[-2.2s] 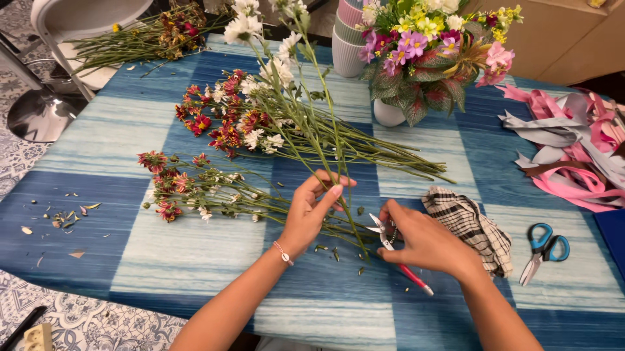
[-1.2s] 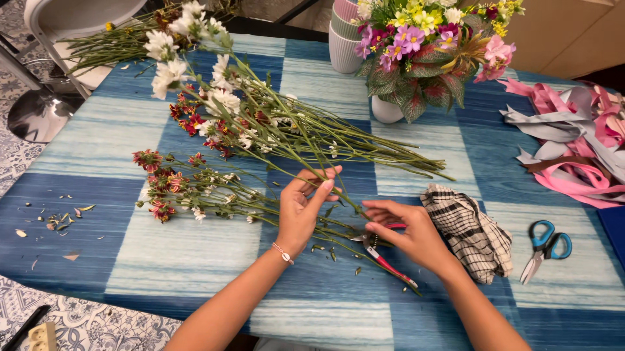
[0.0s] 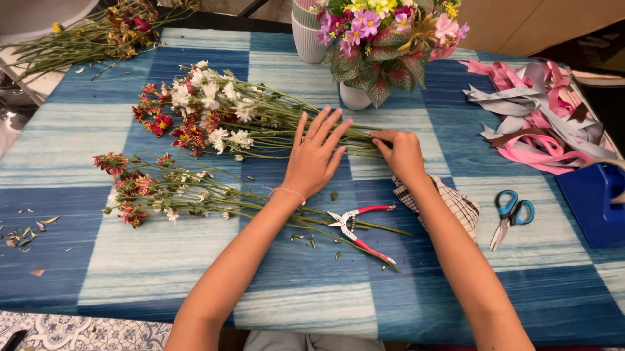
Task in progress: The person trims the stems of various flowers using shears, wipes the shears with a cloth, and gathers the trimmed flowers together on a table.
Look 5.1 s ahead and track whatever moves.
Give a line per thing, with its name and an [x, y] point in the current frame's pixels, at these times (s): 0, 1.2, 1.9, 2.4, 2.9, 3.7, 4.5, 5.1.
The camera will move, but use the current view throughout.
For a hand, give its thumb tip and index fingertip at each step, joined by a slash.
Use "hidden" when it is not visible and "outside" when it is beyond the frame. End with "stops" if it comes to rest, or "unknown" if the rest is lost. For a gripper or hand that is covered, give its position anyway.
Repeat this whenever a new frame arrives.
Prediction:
red-handled pruning shears: [355, 227] [368, 227] [381, 240] [382, 239] [382, 239] [382, 239] [383, 243] [362, 215]
stem with large white blooms: [278, 119] [262, 179] [262, 179] [262, 179] [265, 136] hidden hidden hidden
bunch of red and white flowers: [269, 119] [269, 119] [269, 119] [269, 119] [265, 115] [274, 100] [270, 110] [270, 110]
left hand: [344, 143]/[351, 120] [308, 224]/[307, 217] [312, 221]/[306, 213] [295, 199]/[282, 189] [285, 146]/[264, 136] [277, 116]/[259, 120] [291, 229]/[299, 222] [288, 224]/[308, 222]
right hand: [375, 139]/[369, 135] [366, 248]/[363, 211] [378, 267]/[372, 227] [352, 183]/[347, 138] [344, 148]/[351, 129] [333, 152]/[354, 124] [390, 267]/[385, 223] [356, 223]/[364, 196]

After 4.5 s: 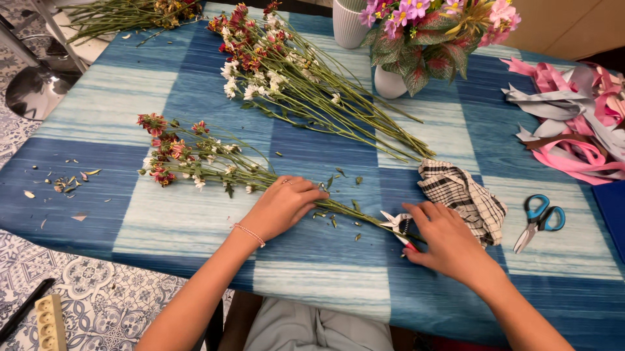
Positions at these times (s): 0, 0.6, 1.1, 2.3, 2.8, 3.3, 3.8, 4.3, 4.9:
red-handled pruning shears: [403, 230] [387, 199] [368, 197] [364, 192] stops
black-and-white checked cloth: [466, 199] [466, 199] [466, 199] [466, 199] [470, 187] [386, 206] [426, 208] [452, 205] [411, 197]
thin stem with small white buds: hidden [323, 199] [312, 190] [278, 110] [260, 123] [253, 121] [256, 123] stops
left hand: [315, 206]/[322, 200] [316, 195]/[335, 196] [320, 186]/[337, 188] [334, 129]/[343, 125] [330, 139]/[337, 131] [341, 145]/[350, 144] [316, 130]/[326, 132] [315, 127]/[324, 129] [330, 139]/[338, 139]
right hand: [409, 255]/[408, 211] [380, 206]/[390, 182] [392, 175]/[369, 177] [416, 175]/[425, 150] [471, 168]/[481, 137] [366, 185]/[359, 166] [400, 186]/[396, 175] [424, 190]/[422, 187] [386, 193]/[377, 162]

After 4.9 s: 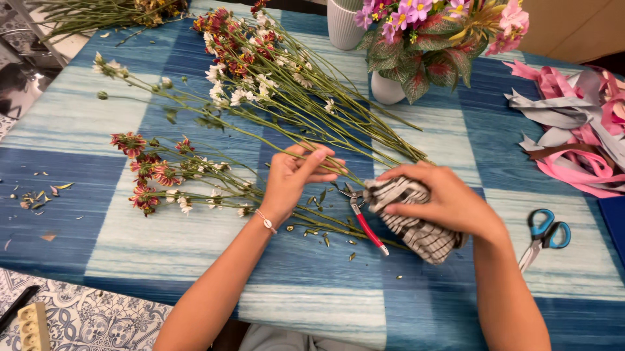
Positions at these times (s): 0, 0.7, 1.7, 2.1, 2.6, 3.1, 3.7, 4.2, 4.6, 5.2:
red-handled pruning shears: [360, 211] [360, 211] [390, 206] [405, 194] [401, 205] [391, 204] [380, 208] [378, 210] [376, 213] [369, 215]
black-and-white checked cloth: [412, 220] [478, 233] [494, 220] stops
thin stem with small white buds: [249, 134] [245, 134] [209, 133] [226, 133] [263, 138] [232, 143] [243, 143] [238, 151] [248, 143] [237, 142]
left hand: [325, 152]/[334, 152] [295, 135]/[303, 137] [230, 121]/[244, 118] [260, 128]/[275, 122] [355, 184]/[362, 181] [318, 150]/[328, 145] [332, 163]/[338, 149] [339, 167]/[350, 155] [338, 170]/[350, 159] [330, 162]/[343, 151]
right hand: [385, 212]/[375, 177] [449, 221]/[437, 211] [390, 234]/[406, 194] [383, 212]/[392, 189] [377, 209]/[383, 195] [403, 209]/[372, 215] [385, 216]/[364, 225] [381, 215]/[371, 237] [379, 219]/[369, 239] [384, 225]/[359, 230]

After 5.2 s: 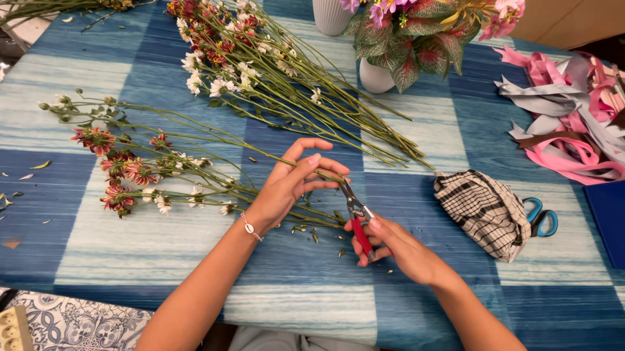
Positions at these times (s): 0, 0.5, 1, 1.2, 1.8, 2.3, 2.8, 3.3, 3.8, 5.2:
red-handled pruning shears: [358, 215] [360, 214] [361, 217] [368, 228] [385, 223] [362, 249] [393, 225] [414, 163] [407, 156] [355, 222]
thin stem with small white buds: [215, 138] [222, 138] [223, 134] [234, 125] [238, 141] [246, 145] [210, 124] [253, 49] [291, 70] hidden
left hand: [317, 157]/[330, 145] [322, 165]/[335, 152] [322, 165]/[334, 154] [324, 171]/[334, 158] [344, 188]/[352, 183] [350, 197]/[354, 186] [238, 116]/[238, 99] [295, 45]/[304, 42] [313, 79]/[301, 71] [276, 148]/[291, 146]
right hand: [374, 222]/[349, 226] [370, 223]/[355, 240] [368, 223]/[369, 248] [364, 244]/[366, 250] [376, 218]/[376, 205] [370, 231]/[362, 225] [384, 207]/[380, 200] [416, 159]/[406, 150] [413, 152]/[408, 145] [355, 216]/[353, 202]

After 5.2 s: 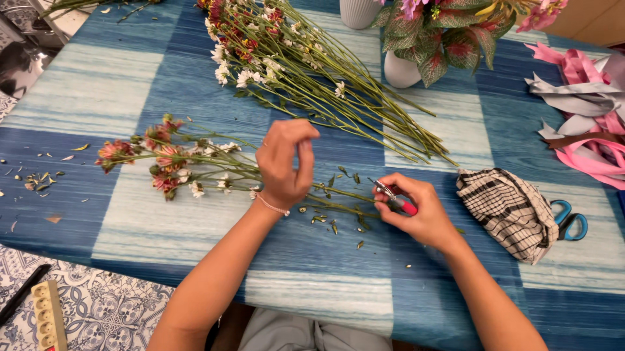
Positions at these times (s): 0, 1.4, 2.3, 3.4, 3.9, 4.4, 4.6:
red-handled pruning shears: [394, 198] [387, 189] [381, 196] stops
black-and-white checked cloth: [507, 213] [507, 213] [498, 215] [382, 212] [408, 228] [403, 221] [393, 212]
long stem with dark red blooms: [254, 171] [251, 95] [242, 99] [242, 91] [235, 89] [236, 89] [243, 86]
left hand: [303, 136]/[317, 135] [304, 124]/[319, 129] [307, 123]/[313, 128] [325, 136]/[342, 130] [311, 123]/[326, 123] [343, 144]/[346, 148] [356, 156]/[366, 181]
right hand: [375, 208]/[374, 194] [385, 211]/[399, 173] [495, 197]/[485, 167] [362, 205]/[364, 160] [390, 223]/[388, 185] [401, 223]/[404, 188] [389, 214]/[397, 181]

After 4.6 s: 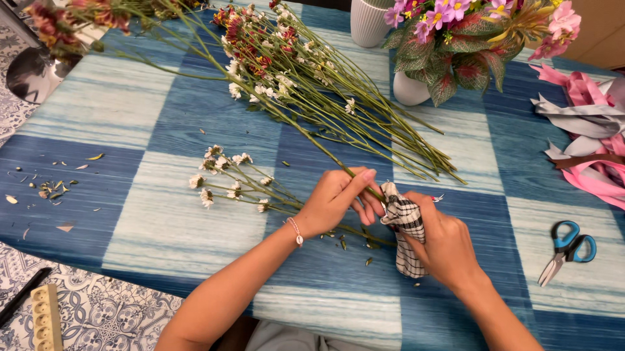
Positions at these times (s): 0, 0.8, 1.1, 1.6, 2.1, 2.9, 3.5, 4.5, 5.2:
red-handled pruning shears: [392, 212] [392, 212] [392, 212] [427, 200] [407, 220] [405, 218] [403, 222] [399, 229] [394, 227]
black-and-white checked cloth: [405, 229] [505, 231] [517, 231] stops
long stem with dark red blooms: [269, 105] [240, 99] [235, 92] [221, 95] [225, 104] [229, 116] [229, 121] [230, 110] [227, 115]
left hand: [372, 174]/[380, 198] [337, 142]/[354, 165] [323, 135]/[335, 155] [312, 125]/[324, 143] [313, 127]/[324, 143] [348, 152]/[349, 147] [360, 167]/[368, 162] [361, 171]/[365, 154] [361, 174]/[365, 158]
right hand: [401, 230]/[410, 198] [492, 215]/[529, 189] [406, 227]/[413, 190] [423, 210]/[429, 182] [406, 234]/[399, 240] [399, 232]/[398, 241] [400, 236]/[403, 250] [400, 252]/[393, 254] [395, 248]/[387, 252]

